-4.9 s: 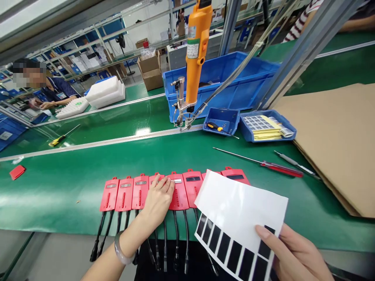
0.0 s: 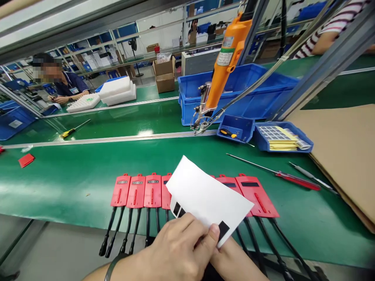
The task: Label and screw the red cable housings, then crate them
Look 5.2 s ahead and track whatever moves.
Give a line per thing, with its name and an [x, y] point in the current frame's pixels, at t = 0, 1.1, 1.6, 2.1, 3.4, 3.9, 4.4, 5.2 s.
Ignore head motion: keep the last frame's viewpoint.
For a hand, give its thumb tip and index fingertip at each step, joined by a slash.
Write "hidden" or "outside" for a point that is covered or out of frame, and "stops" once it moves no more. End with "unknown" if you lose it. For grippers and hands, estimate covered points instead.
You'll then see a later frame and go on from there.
white sheet of black labels: [208, 199] [235, 199] [229, 199] [222, 200] hidden hidden [216, 195] [182, 188]
black label strip: [222, 230] [154, 181] stops
left hand: [213, 241]/[219, 229] [144, 184]/[151, 181] [145, 184]/[151, 180] [144, 194]/[156, 180] [130, 185]/[135, 181] [133, 185]/[137, 181] [135, 191]/[142, 182] [144, 216]/[152, 207]
right hand: [195, 234]/[180, 224] [211, 212]/[210, 202] unknown

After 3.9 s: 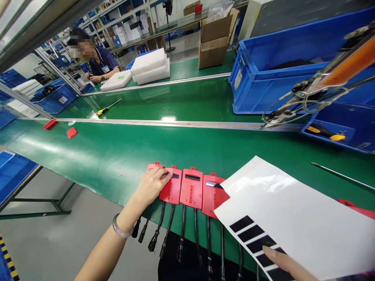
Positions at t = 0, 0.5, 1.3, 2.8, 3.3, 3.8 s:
white sheet of black labels: hidden [288, 219] [233, 197] [189, 134] stops
black label strip: hidden hidden [197, 214] [156, 171] stops
left hand: [166, 178]/[171, 173] [170, 186]/[178, 178] [189, 226]/[201, 218] [147, 174]/[153, 168] stops

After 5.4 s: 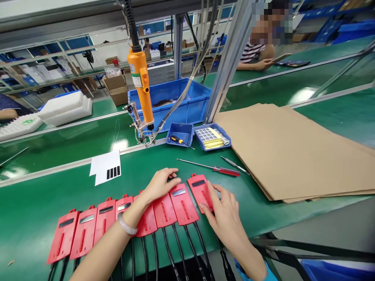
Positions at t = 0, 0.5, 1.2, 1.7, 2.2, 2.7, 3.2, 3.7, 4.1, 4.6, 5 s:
red cable housing: [105, 221] [105, 221] [105, 221] [105, 221] [105, 221] [105, 221] [105, 221] [105, 221] [103, 224] [94, 229] [98, 232]
red cable housing: [124, 209] [124, 209] [124, 209] [124, 209] [124, 209] [124, 209] [123, 220] [118, 222] [130, 219] [117, 246] [117, 246]
red cable housing: [146, 218] [146, 218] [146, 218] [146, 218] [145, 215] [142, 221] [148, 211] [145, 228] stops
red cable housing: [165, 210] [165, 210] [164, 207] [161, 210] [164, 209] [158, 203] stops
black label strip: [105, 209] [105, 209] [105, 209] [105, 209] [105, 209] [105, 209] [105, 210] [105, 210] [105, 211] [98, 213] [111, 209]
left hand: [182, 184]/[181, 174] [180, 210]/[169, 172] [165, 236]/[152, 181] [150, 197]/[155, 185] [142, 241]/[129, 190] [129, 208]/[139, 202] [123, 245]/[114, 193] [106, 210]/[116, 199] [103, 248]/[93, 198] [85, 219]/[95, 202] [82, 251]/[78, 203]
right hand: [203, 201]/[205, 183] [181, 193]/[178, 183] [181, 178]/[177, 177] [157, 192]/[158, 193] [145, 196]/[143, 193] [136, 206]/[138, 206] [135, 195]/[135, 189] [118, 202]/[124, 206] [118, 198]/[119, 194] [95, 214]/[96, 212] [110, 197]/[113, 194]

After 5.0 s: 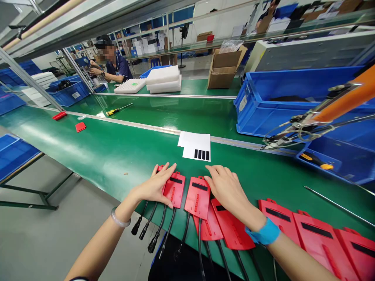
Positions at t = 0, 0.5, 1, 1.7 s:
red cable housing: [160, 171] [160, 171] [160, 180] [158, 188]
left hand: [177, 205]/[177, 164] [173, 180]/[172, 165] [163, 188]/[153, 162] [154, 178]/[156, 168]
right hand: [205, 176]/[203, 175] [181, 178]/[178, 177] [184, 169]/[181, 167] [163, 173]/[158, 166]

